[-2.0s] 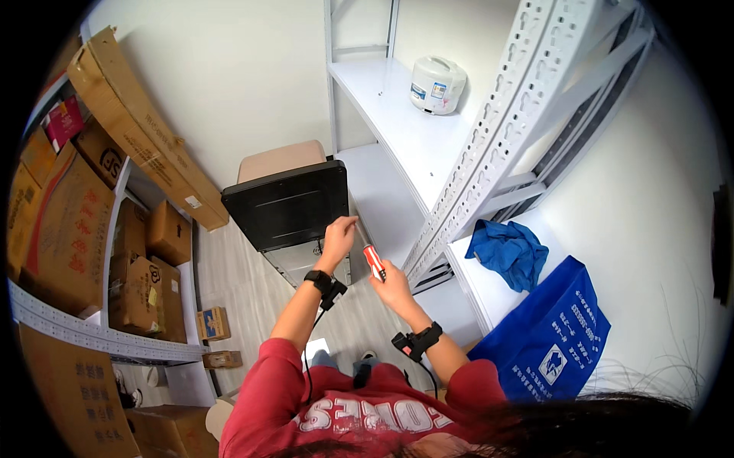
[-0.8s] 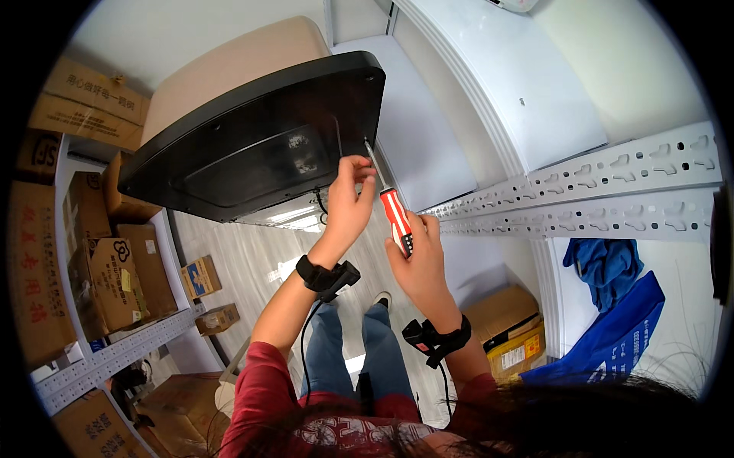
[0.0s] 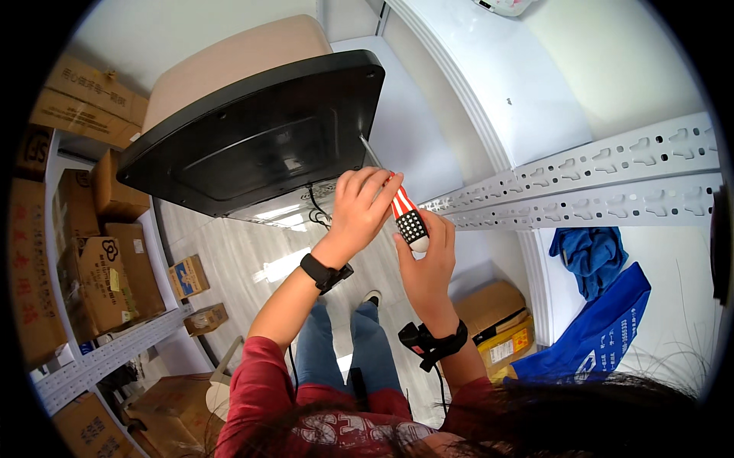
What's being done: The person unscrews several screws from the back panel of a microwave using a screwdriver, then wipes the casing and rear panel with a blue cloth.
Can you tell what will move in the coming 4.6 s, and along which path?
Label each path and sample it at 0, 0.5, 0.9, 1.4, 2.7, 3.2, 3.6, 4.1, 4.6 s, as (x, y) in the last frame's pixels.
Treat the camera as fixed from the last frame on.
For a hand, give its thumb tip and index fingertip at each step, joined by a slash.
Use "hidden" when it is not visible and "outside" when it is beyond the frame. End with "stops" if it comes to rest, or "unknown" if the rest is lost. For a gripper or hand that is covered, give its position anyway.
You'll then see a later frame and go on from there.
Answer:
left hand: (391, 200)/(400, 175) (390, 201)/(400, 181) (390, 203)/(398, 188) (394, 205)/(403, 187) (390, 203)/(401, 190) (389, 205)/(399, 191) (388, 204)/(400, 187) stops
right hand: (402, 229)/(427, 208) (398, 227)/(426, 205) (395, 229)/(425, 206) (389, 229)/(416, 211) (391, 224)/(410, 217) (384, 232)/(406, 221) (384, 232)/(407, 217) (390, 227)/(412, 215) (392, 223)/(420, 209)

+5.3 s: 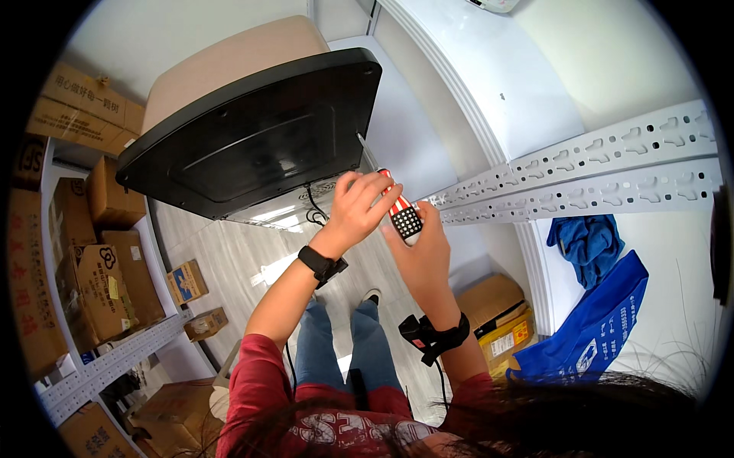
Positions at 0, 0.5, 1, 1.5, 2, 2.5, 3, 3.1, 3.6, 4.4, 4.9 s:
red and white flag-patterned screwdriver: (395, 199) (387, 209) (463, 183) (484, 142) (492, 139) (504, 143) (493, 231) (491, 244) (482, 272) (432, 259) (383, 234)
left hand: (384, 198)/(396, 185) (387, 209)/(400, 196) (461, 165)/(468, 149) (481, 105)/(488, 101) (487, 105)/(489, 104) (519, 87)/(518, 84) (479, 143)/(486, 137) (471, 156)/(479, 149) (455, 180)/(463, 169) (393, 191)/(403, 182) (357, 194)/(361, 178)
right hand: (394, 219)/(409, 212) (385, 235)/(405, 212) (443, 212)/(458, 198) (460, 149)/(476, 153) (470, 141)/(487, 152) (484, 161)/(499, 158) (478, 263)/(493, 240) (476, 279)/(491, 254) (466, 309)/(485, 278) (428, 286)/(434, 265) (381, 256)/(389, 236)

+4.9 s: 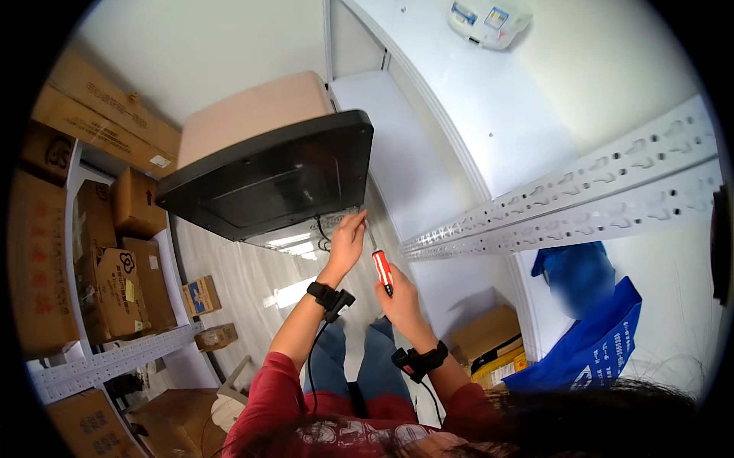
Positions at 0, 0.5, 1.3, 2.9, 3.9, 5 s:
red and white flag-patterned screwdriver: (381, 262) (375, 247) (377, 243) (366, 242) (382, 243) (382, 243)
left hand: (360, 226)/(365, 212) (356, 217)/(350, 211) (368, 238)/(375, 222) (358, 226)/(361, 208) (372, 238)/(382, 224) (375, 242)/(386, 230)
right hand: (378, 282)/(386, 265) (373, 265)/(382, 247) (377, 261)/(392, 247) (367, 262)/(379, 251) (382, 258)/(400, 246) (380, 258)/(396, 250)

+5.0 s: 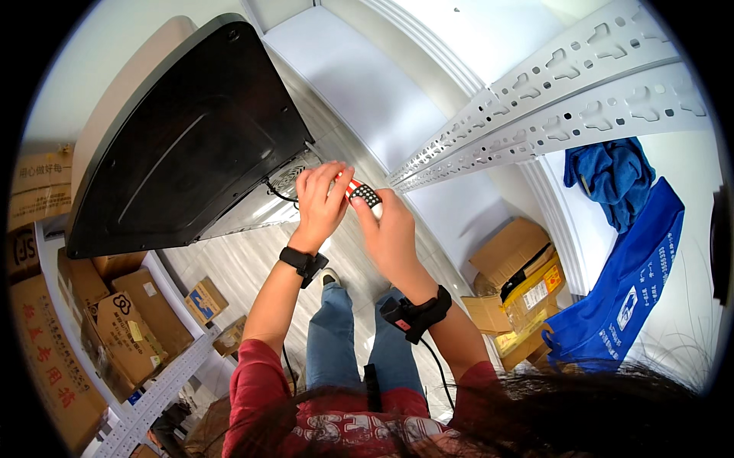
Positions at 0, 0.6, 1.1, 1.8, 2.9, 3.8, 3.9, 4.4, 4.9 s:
red and white flag-patterned screwdriver: (352, 187) (351, 191) (352, 189) (351, 186) (347, 197) (344, 197) (346, 195) (350, 188) (370, 205)
left hand: (344, 187)/(352, 169) (348, 187)/(354, 166) (345, 187)/(354, 165) (343, 185)/(348, 162) (340, 193)/(346, 177) (340, 194)/(345, 175) (340, 194)/(345, 175) (346, 187)/(354, 167) (359, 206)/(380, 190)
right hand: (354, 207)/(373, 191) (354, 207)/(379, 180) (357, 208)/(376, 184) (351, 206)/(374, 186) (347, 221)/(360, 194) (337, 215)/(356, 194) (341, 210)/(357, 194) (356, 205)/(368, 198) (366, 235)/(388, 208)

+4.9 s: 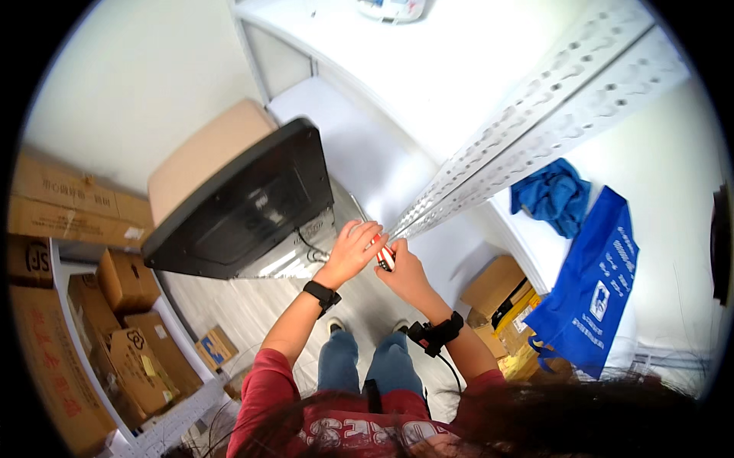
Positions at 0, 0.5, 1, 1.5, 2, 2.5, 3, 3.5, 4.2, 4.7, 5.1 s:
red and white flag-patterned screwdriver: (378, 245) (429, 146) (433, 132) (422, 123) (370, 194) (351, 271) (371, 272) (341, 289) (309, 277) (305, 271) (304, 271)
small metal screw: hidden hidden hidden hidden (339, 126) (306, 209) (326, 216) (298, 232) (280, 242) (276, 238) (275, 237)
left hand: (371, 247)/(385, 233) (420, 128)/(416, 125) (421, 113)/(422, 110) (403, 81)/(404, 76) (333, 134)/(334, 123) (305, 208)/(309, 195) (321, 215)/(324, 204) (298, 253)/(300, 241) (280, 252)/(274, 247) (282, 252)/(276, 245) (290, 260)/(285, 247)
right hand: (377, 267)/(391, 248) (411, 165)/(425, 168) (416, 146)/(430, 151) (411, 149)/(426, 146) (364, 233)/(387, 211) (350, 307)/(370, 286) (371, 308)/(390, 286) (349, 313)/(356, 297) (314, 298)/(319, 281) (312, 295)/(318, 280) (310, 293)/(317, 281)

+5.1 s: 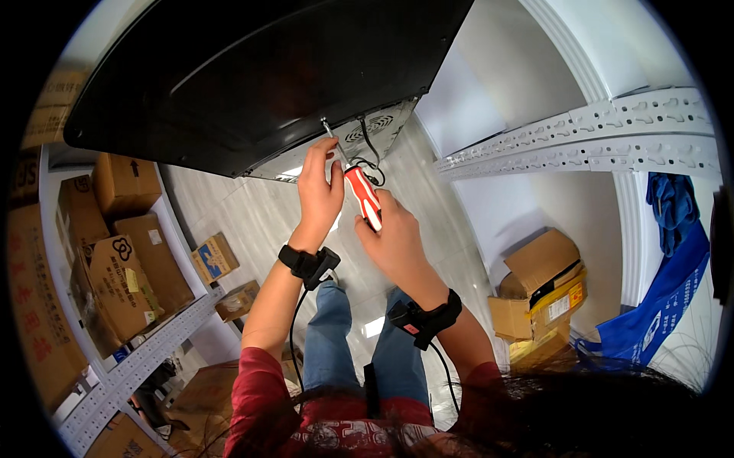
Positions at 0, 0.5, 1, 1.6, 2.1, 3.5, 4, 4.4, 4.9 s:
red and white flag-patterned screwdriver: (357, 181) (356, 183) (369, 204) (364, 195) (357, 187) (368, 187) (368, 190) (363, 194) (365, 201)
small metal screw: (323, 120) (325, 122) (333, 146) (329, 137) (328, 130) stops
left hand: (336, 161)/(334, 139) (335, 159)/(335, 138) (326, 153)/(322, 137) (330, 153)/(328, 138) (332, 152)/(325, 137) (356, 175)/(368, 153) (363, 179)/(371, 163) (366, 180)/(372, 163) (373, 182)/(377, 164)
right hand: (358, 217)/(374, 201) (355, 219)/(371, 204) (372, 238)/(384, 215) (366, 230)/(379, 207) (357, 219)/(373, 201) (370, 212)/(396, 194) (366, 221)/(388, 201) (360, 227)/(380, 204) (367, 217)/(385, 204)

